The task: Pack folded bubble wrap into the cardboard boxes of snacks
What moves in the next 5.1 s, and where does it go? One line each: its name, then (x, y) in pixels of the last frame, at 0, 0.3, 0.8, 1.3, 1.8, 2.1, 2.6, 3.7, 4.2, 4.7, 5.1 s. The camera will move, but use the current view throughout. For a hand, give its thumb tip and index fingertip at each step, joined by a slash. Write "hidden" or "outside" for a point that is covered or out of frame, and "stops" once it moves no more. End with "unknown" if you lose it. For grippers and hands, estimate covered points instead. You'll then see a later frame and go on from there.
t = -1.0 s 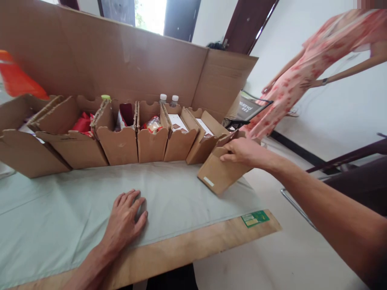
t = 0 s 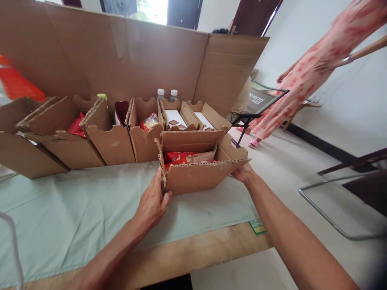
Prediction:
cardboard box with red snack packets: (201, 165) (202, 164) (224, 159) (228, 151) stops
wide bubble wrap sheet: outside outside outside outside outside outside (94, 209) (121, 219) (125, 225) (126, 222) (120, 224)
left hand: (168, 191)/(165, 171) (172, 191)/(170, 169) (185, 189)/(183, 166) (80, 219)/(88, 203) (85, 223)/(89, 208) (82, 222)/(83, 203) (33, 230)/(42, 208) (74, 219)/(77, 205) (83, 233)/(91, 212) (103, 228)/(110, 217) (90, 252)/(99, 231)

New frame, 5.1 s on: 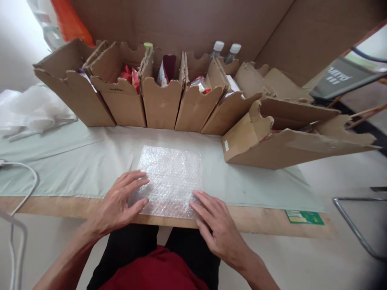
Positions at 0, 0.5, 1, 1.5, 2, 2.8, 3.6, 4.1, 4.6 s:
wide bubble wrap sheet: (169, 181) (169, 182) (170, 170) (172, 175) (172, 179) (176, 190) (177, 176) (177, 174) (175, 183)
left hand: (146, 196)/(150, 182) (138, 187)/(143, 179) (139, 176)/(137, 167) (140, 179)/(135, 181) (155, 194)/(134, 172) (158, 212)/(167, 186) (165, 189)/(164, 175) (166, 181)/(168, 168) (170, 190)/(166, 176)
right hand: (204, 217)/(191, 204) (206, 197)/(205, 176) (199, 174)/(202, 161) (196, 173)/(198, 172) (192, 150)/(189, 130) (190, 213)/(183, 205) (187, 201)/(178, 196) (187, 189)/(184, 178) (184, 192)/(179, 182)

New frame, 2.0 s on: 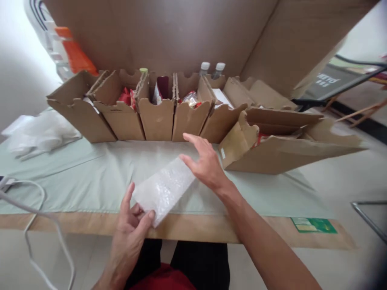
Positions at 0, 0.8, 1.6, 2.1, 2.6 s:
wide bubble wrap sheet: (164, 189) (172, 196) (171, 187) (172, 186) (168, 193)
left hand: (151, 206)/(131, 184) (156, 224)/(162, 197) (162, 200)/(161, 186) (163, 191)/(165, 179) (165, 201)/(163, 187)
right hand: (185, 160)/(181, 142) (188, 224)/(180, 216) (184, 211)/(174, 207) (183, 198)/(180, 188) (181, 202)/(175, 192)

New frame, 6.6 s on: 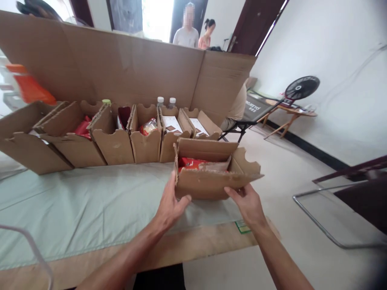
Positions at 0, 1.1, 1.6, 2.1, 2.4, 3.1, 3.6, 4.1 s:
cardboard box with red snack packets: (212, 171) (156, 169) (151, 184) (236, 202) (234, 197) (256, 191) (235, 149) (226, 139)
left hand: (188, 199)/(177, 176) (95, 207)/(98, 183) (131, 235)/(112, 202) outside/(229, 277) (177, 259)/(187, 248) (233, 233)/(220, 192) (159, 227)/(170, 218) (147, 232)/(154, 222)
right hand: (224, 185)/(228, 180) (177, 199)/(182, 194) (179, 188)/(183, 176) (251, 238)/(241, 213) (218, 226)/(221, 221) (234, 218)/(242, 211) (229, 167)/(230, 158) (217, 155)/(218, 149)

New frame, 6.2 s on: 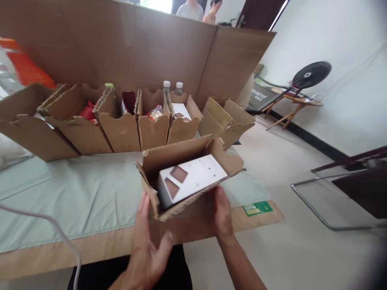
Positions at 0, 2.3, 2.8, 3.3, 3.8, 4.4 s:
cardboard box with white snack carton: (189, 179) (175, 144) stops
narrow bubble wrap sheet: hidden outside outside outside (69, 215) (97, 229)
left hand: (163, 222)/(149, 193) (83, 213)/(84, 195) (89, 213)/(85, 196) (73, 214)/(52, 199) (72, 211)/(86, 209) (77, 223)/(88, 221)

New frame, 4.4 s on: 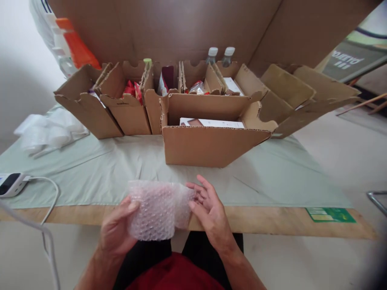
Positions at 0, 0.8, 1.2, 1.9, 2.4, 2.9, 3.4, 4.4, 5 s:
narrow bubble wrap sheet: (158, 209) (148, 184) (144, 175) (140, 176) (143, 181) (143, 188) (136, 192) (185, 204) (172, 189)
left hand: (140, 200)/(147, 200) (141, 154)/(138, 140) (143, 219)/(143, 190) (136, 197)/(134, 179) (141, 190)/(143, 181) (139, 193)/(144, 183) (134, 193)/(137, 185) (184, 205)/(181, 181) (176, 180)/(180, 182)
right hand: (190, 200)/(197, 175) (161, 205)/(164, 187) (168, 192)/(162, 190) (165, 190)/(152, 191) (161, 193)/(154, 190) (162, 195)/(155, 187) (153, 198)/(145, 193) (194, 199)/(187, 196) (195, 207)/(178, 191)

